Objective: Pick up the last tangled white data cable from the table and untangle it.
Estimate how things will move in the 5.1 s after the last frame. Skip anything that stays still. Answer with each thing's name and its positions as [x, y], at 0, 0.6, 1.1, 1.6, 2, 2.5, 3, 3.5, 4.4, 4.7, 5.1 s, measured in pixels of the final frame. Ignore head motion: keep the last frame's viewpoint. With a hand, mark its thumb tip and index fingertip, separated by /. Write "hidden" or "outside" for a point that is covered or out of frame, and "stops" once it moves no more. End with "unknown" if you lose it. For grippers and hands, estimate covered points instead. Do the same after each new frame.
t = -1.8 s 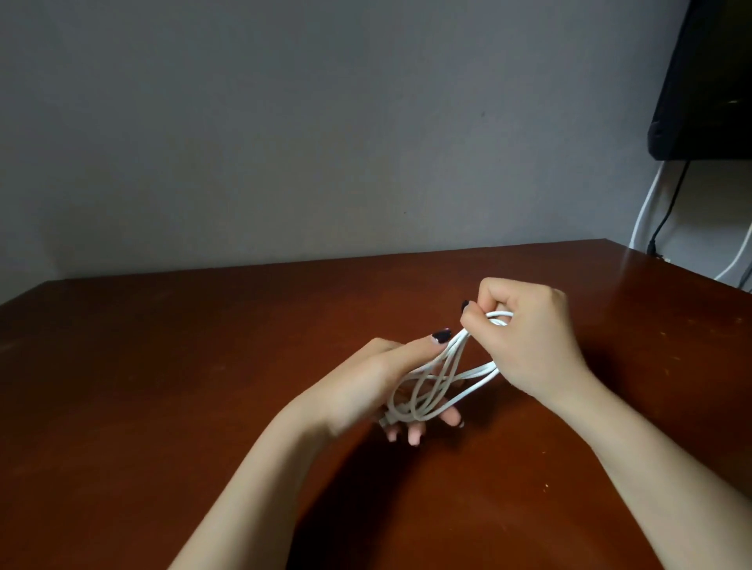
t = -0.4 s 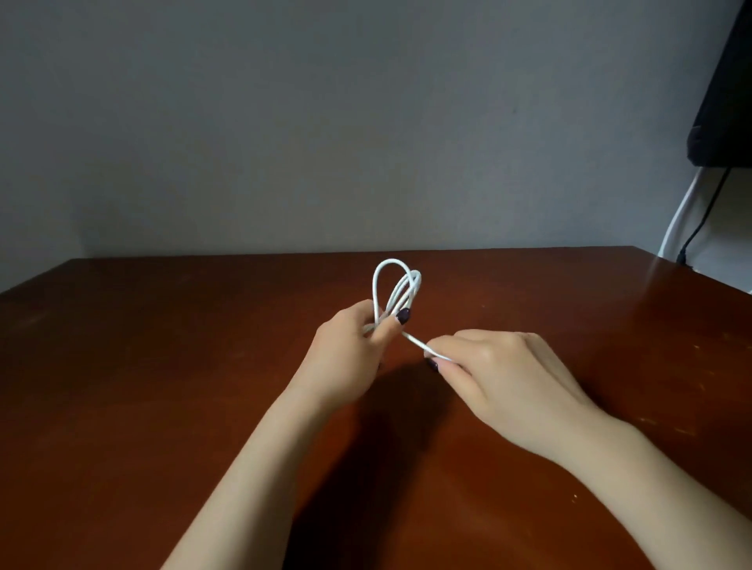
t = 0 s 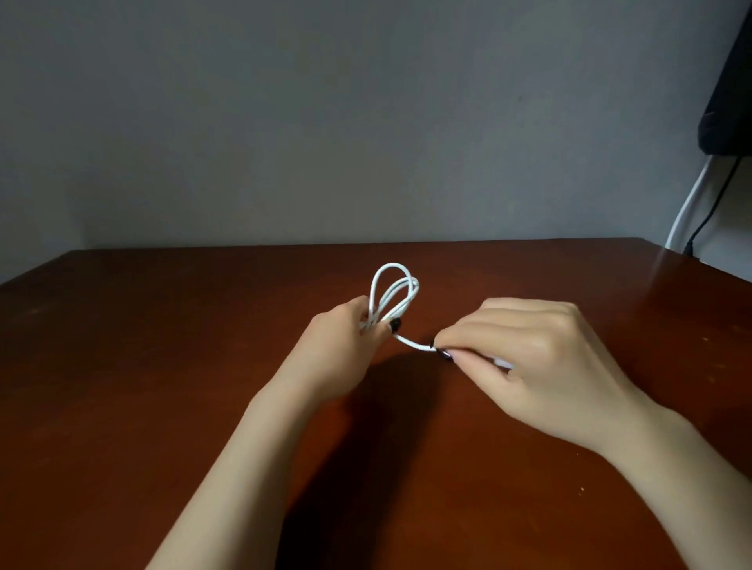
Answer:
white data cable: [385, 315] [455, 381] [548, 439] [453, 271] [414, 291] [482, 361] [490, 350] [464, 321] [466, 310] [469, 314] [462, 341]
left hand: [395, 316]/[381, 332] [444, 396]/[447, 395] [536, 448]/[529, 454] [472, 289]/[466, 332] [413, 302]/[414, 303] [474, 374]/[482, 375] [506, 362]/[498, 357] [455, 323]/[443, 360] [445, 288]/[414, 262] [448, 288]/[477, 310] [441, 311]/[467, 316]
right hand: [444, 341]/[436, 347] [430, 365]/[423, 349] [484, 358]/[462, 353] [471, 298]/[463, 287] [442, 331]/[458, 336] [449, 320]/[464, 330] [446, 313]/[469, 326] [479, 278]/[473, 298] [479, 280]/[472, 290] [477, 285]/[470, 295] [468, 304]/[456, 314]

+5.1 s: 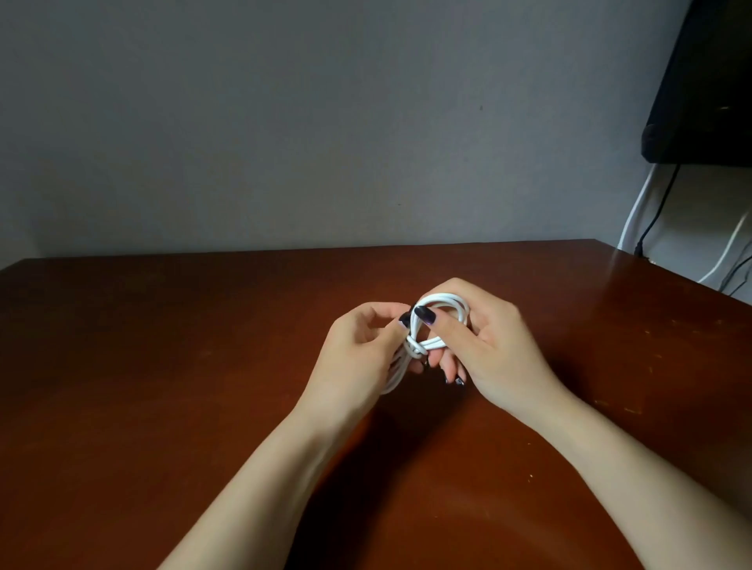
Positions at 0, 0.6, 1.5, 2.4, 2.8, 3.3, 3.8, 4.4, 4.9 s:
white data cable: [419, 342] [427, 329] [415, 315] [414, 312] [418, 312] [404, 324] [417, 319] [405, 311] [410, 320]
left hand: [401, 314]/[425, 318] [424, 338]/[447, 327] [399, 307]/[402, 289] [390, 287]/[388, 281] [397, 285]/[396, 280] [388, 295]/[377, 285] [417, 322]/[420, 279] [394, 306]/[402, 295] [390, 306]/[408, 299]
right hand: [423, 307]/[413, 317] [426, 298]/[431, 299] [406, 315]/[402, 307] [413, 310]/[411, 293] [410, 329]/[415, 297] [404, 334]/[402, 308] [418, 330]/[407, 306] [403, 322]/[394, 290] [423, 305]/[407, 295]

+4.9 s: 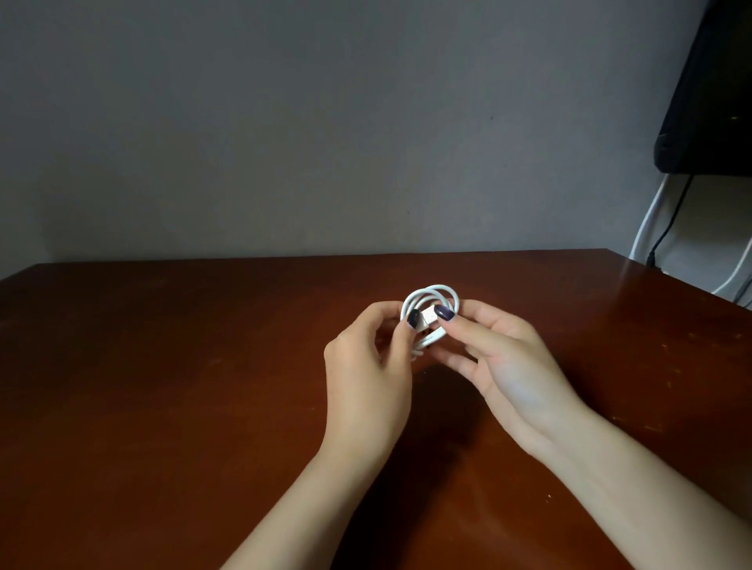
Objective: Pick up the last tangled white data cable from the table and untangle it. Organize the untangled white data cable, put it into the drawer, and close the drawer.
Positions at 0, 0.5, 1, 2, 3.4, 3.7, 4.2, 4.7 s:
white data cable: [423, 331] [424, 343] [429, 337] [439, 333] [420, 332] [422, 333] [424, 342] outside
left hand: [402, 317]/[421, 310] [408, 316]/[413, 298] [414, 310]/[433, 339] [455, 347]/[449, 328] [437, 335]/[433, 343] [439, 346]/[441, 339] [434, 365]/[442, 342] outside
right hand: [436, 317]/[420, 306] [448, 307]/[423, 299] [458, 301]/[427, 298] [466, 298]/[446, 297] [420, 334]/[430, 282] [431, 327]/[436, 285] [432, 313]/[427, 280] outside

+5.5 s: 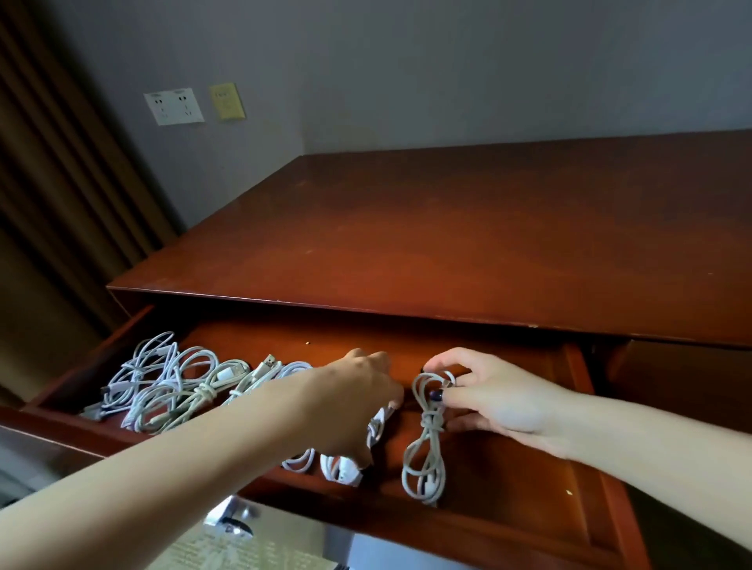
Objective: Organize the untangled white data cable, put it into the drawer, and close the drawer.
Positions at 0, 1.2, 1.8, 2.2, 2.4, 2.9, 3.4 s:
wooden desk drawer: [329, 435] [331, 458] [332, 422] [342, 387] [344, 369] [347, 352] [337, 345]
left hand: [387, 450]/[414, 392] [296, 521]/[317, 412] [324, 415]/[316, 332] [345, 364]/[298, 285] [357, 333]/[319, 269] [364, 305]/[330, 285] [361, 304]/[330, 288]
right hand: [435, 400]/[418, 376] [331, 553]/[304, 452] [344, 446]/[327, 368] [357, 380]/[393, 308] [376, 349]/[403, 304] [379, 305]/[397, 299] [381, 314]/[390, 296]

